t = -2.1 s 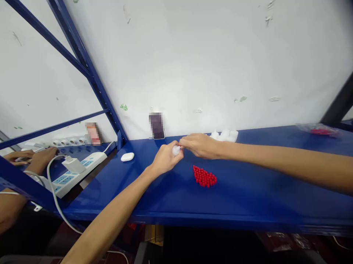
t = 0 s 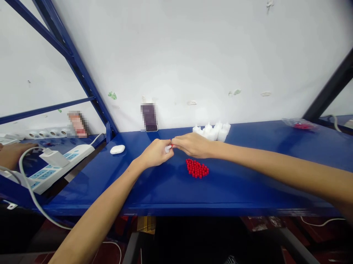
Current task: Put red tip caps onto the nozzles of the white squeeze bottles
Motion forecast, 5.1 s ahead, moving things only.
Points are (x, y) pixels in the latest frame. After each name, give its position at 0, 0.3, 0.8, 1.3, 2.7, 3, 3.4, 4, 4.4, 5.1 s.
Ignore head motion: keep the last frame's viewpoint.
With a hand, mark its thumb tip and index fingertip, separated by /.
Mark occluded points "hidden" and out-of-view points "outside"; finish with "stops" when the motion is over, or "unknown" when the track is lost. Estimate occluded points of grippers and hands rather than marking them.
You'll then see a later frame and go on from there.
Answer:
white squeeze bottle: (170, 144) (170, 144) (170, 144) (170, 144) (170, 144) (170, 144) (170, 144) (163, 140) (161, 140) (167, 128)
white squeeze bottle: (168, 149) (170, 146) (176, 144) stops
left hand: (171, 150)/(173, 152) (172, 152)/(174, 149) (164, 148)/(162, 153) (175, 148)/(172, 154) (174, 148)/(173, 151) (168, 142)/(162, 147) (161, 141)/(161, 148) (159, 139)/(159, 148) (155, 136)/(154, 146) (154, 134)/(154, 145)
right hand: (174, 147)/(175, 149) (176, 143)/(182, 147) (181, 140)/(184, 140) (189, 159)/(187, 162) (175, 146)/(179, 149) (180, 144)/(187, 149) (173, 141)/(181, 144) (163, 139)/(170, 140) (159, 133)/(162, 132) (168, 134)/(165, 129)

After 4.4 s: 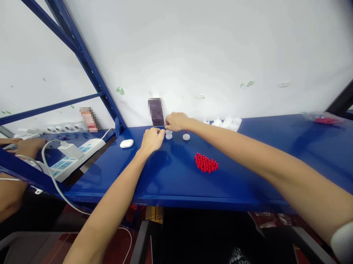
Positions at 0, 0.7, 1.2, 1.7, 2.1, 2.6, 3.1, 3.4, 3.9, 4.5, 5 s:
white squeeze bottle: (169, 134) (174, 123) (182, 131) (178, 133) stops
white squeeze bottle: hidden hidden hidden hidden hidden (182, 148) (180, 143) (180, 142) (178, 133) (184, 142) (184, 142)
left hand: (162, 131)/(161, 141) (162, 129)/(161, 140) (162, 131)/(162, 140) (161, 129)/(163, 136) (176, 135)/(177, 139) (188, 151)/(187, 151) (187, 144)/(185, 146) (186, 143)/(184, 145) (182, 136)/(181, 131) (180, 138)/(181, 137) (181, 141)/(182, 141)
right hand: (166, 128)/(169, 126) (175, 129)/(172, 124) (183, 138)/(181, 132) (178, 139)/(175, 131) (199, 115)/(201, 114) (202, 151)/(195, 154) (191, 139)/(189, 139) (189, 140)/(188, 141) (185, 130)/(188, 136) (198, 153)/(200, 154) (187, 144)/(190, 146)

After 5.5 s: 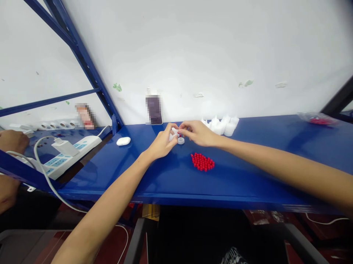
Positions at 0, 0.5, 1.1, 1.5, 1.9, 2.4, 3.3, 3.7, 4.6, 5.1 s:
white squeeze bottle: (210, 134) (210, 134) (210, 134) (210, 134) (210, 134) (210, 134) (211, 133) (192, 139) (191, 136) (190, 137)
left hand: (178, 136)/(178, 130) (177, 135)/(178, 124) (169, 130)/(169, 131) (171, 131)/(172, 132) (172, 134)/(173, 134) (173, 133)/(173, 134) (174, 135)/(175, 136) (180, 137)/(180, 141) (179, 138)/(180, 141) (183, 139)/(184, 141)
right hand: (179, 131)/(179, 134) (176, 129)/(180, 137) (177, 133)/(184, 137) (187, 144)/(191, 146) (191, 156)/(193, 157) (197, 123)/(197, 126) (212, 124)/(210, 126) (191, 131)/(190, 133) (186, 127)/(193, 133) (185, 128)/(192, 134)

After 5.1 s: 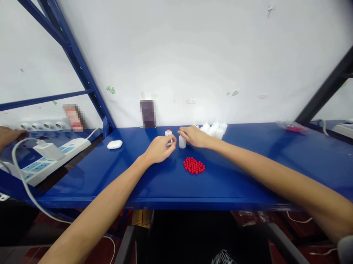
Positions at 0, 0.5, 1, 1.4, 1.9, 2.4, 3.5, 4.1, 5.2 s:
white squeeze bottle: (183, 142) (176, 144) (175, 151) (173, 151) (176, 147) (173, 141) (151, 131) (153, 133) (172, 151)
left hand: (175, 144)/(176, 146) (178, 147)/(175, 138) (179, 158)/(175, 148) (179, 159)/(173, 155) (180, 155)/(172, 147) (177, 147)/(174, 138) (157, 128)/(157, 131) (158, 130)/(157, 132) (177, 152)/(178, 152)
right hand: (178, 133)/(185, 139) (179, 130)/(186, 137) (176, 132)/(177, 135) (174, 159)/(169, 150) (178, 148)/(176, 143) (169, 141)/(172, 137) (169, 131)/(170, 131) (169, 135)/(166, 133) (187, 155)/(188, 158)

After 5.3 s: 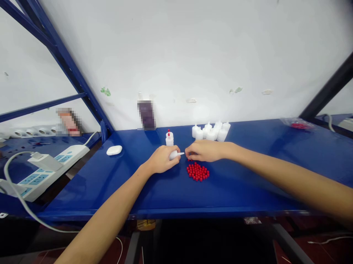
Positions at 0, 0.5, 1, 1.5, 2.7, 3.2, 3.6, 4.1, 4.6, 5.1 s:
white squeeze bottle: (174, 155) (173, 154) (173, 150) (168, 147) (178, 142) stops
white squeeze bottle: hidden hidden hidden hidden (169, 154) (169, 153) (169, 151) (170, 141) (163, 147) (167, 149)
red tip cap: hidden hidden (182, 145) (175, 143) (177, 136) stops
left hand: (179, 157)/(180, 156) (179, 157)/(179, 155) (179, 152)/(178, 152) (173, 148)/(173, 148) (177, 155)/(174, 156) (175, 154)/(176, 156) (175, 153)/(176, 150) (176, 147)/(172, 135) (169, 145)/(170, 147) (172, 148)/(172, 152)
right hand: (191, 158)/(191, 162) (188, 155)/(188, 155) (183, 146)/(185, 149) (177, 144)/(178, 150) (187, 155)/(191, 155) (178, 148)/(177, 149) (176, 148)/(177, 153) (176, 134)/(183, 141) (173, 132)/(180, 137) (197, 160)/(196, 164)

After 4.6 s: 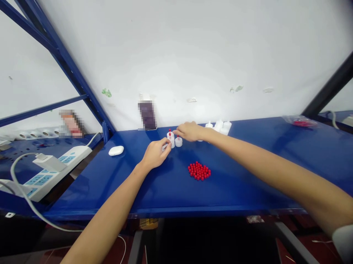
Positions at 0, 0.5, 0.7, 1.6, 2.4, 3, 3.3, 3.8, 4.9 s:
white squeeze bottle: (164, 147) (168, 149) (169, 149) (170, 150) (170, 140) hidden hidden hidden hidden
white squeeze bottle: (201, 134) (201, 134) (201, 134) (201, 134) (201, 134) (201, 134) (200, 135) (194, 143) (186, 145)
left hand: (171, 145)/(172, 147) (174, 148)/(174, 151) (174, 149)/(174, 152) (176, 153)/(178, 144) (174, 145)/(172, 134) (172, 148)/(172, 150) (173, 149)/(173, 151) (172, 147)/(172, 151) (177, 152)/(178, 144)
right hand: (174, 132)/(181, 137) (198, 160)/(197, 163) (202, 159)/(194, 162) (176, 150)/(175, 151) (173, 133)/(180, 140) (182, 127)/(186, 128) (203, 135)/(198, 130) (196, 148)/(189, 144) (189, 149)/(182, 146)

